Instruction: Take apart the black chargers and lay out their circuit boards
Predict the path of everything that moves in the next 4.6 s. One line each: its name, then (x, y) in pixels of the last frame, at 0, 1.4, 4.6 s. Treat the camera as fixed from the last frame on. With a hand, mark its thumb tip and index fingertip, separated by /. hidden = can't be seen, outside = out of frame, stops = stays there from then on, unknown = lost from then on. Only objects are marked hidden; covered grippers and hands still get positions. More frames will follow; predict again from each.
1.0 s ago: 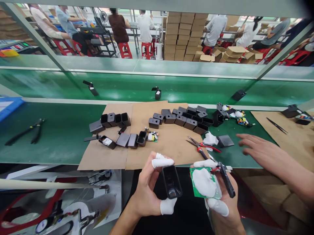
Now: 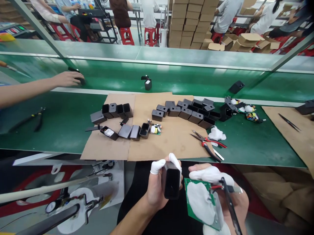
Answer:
green circuit board with white paste and black end cap: (204, 204) (182, 191) hidden
right hand: outside/(202, 179) (175, 209)/(183, 176) (232, 132)/(224, 133)

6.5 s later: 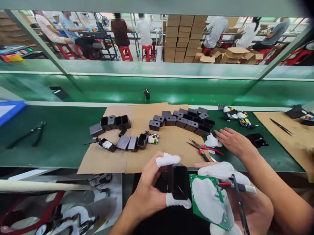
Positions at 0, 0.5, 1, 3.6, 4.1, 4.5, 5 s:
black charger casing: (180, 182) (172, 183) (171, 184) hidden (163, 162) (173, 183) (172, 184)
green circuit board with white paste and black end cap: (212, 201) (193, 196) hidden (186, 153) (186, 155) (222, 210) (195, 204)
right hand: (226, 138)/(218, 138) (205, 185)/(202, 163) unknown

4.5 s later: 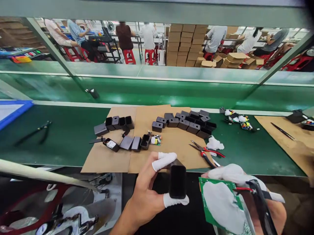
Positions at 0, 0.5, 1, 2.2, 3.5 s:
black charger casing: (178, 181) (176, 182) (174, 182) (176, 182) (181, 165)
green circuit board with white paste and black end cap: (225, 206) (199, 199) (192, 196) (184, 183) hidden
left hand: (187, 203)/(173, 158) (185, 197)/(179, 161) (187, 201)/(179, 162) (191, 207)/(181, 164) (180, 170)/(173, 160)
right hand: (210, 211)/(222, 179) (197, 227)/(201, 180) (189, 218)/(195, 177) (177, 211)/(183, 168) (188, 161)/(188, 154)

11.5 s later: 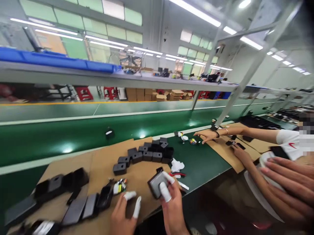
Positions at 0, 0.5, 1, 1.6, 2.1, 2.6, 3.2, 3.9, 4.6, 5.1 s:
black charger casing: (158, 184) (166, 187) (154, 189) (152, 190) (153, 189) (154, 189) (153, 189) (153, 189) (170, 185) (167, 181)
right hand: (162, 185)/(163, 174) (169, 189)/(167, 181) (154, 194)/(152, 186) (154, 194)/(149, 188) (155, 196)/(153, 187) (154, 195)/(154, 186) (155, 195)/(154, 186) (155, 193)/(154, 184) (173, 182)/(171, 178) (169, 183)/(174, 181)

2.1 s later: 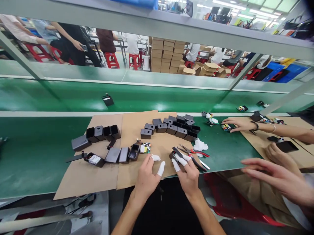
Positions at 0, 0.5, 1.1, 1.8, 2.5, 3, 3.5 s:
black charger casing: (176, 157) (176, 157) (175, 156) (175, 156) (196, 159) (194, 154) (178, 147)
right hand: (176, 162)/(176, 155) (176, 161)/(177, 154) (176, 161)/(176, 154) (176, 160)/(177, 153) (201, 157)/(198, 153) (197, 157)/(203, 157) (179, 149)/(180, 144)

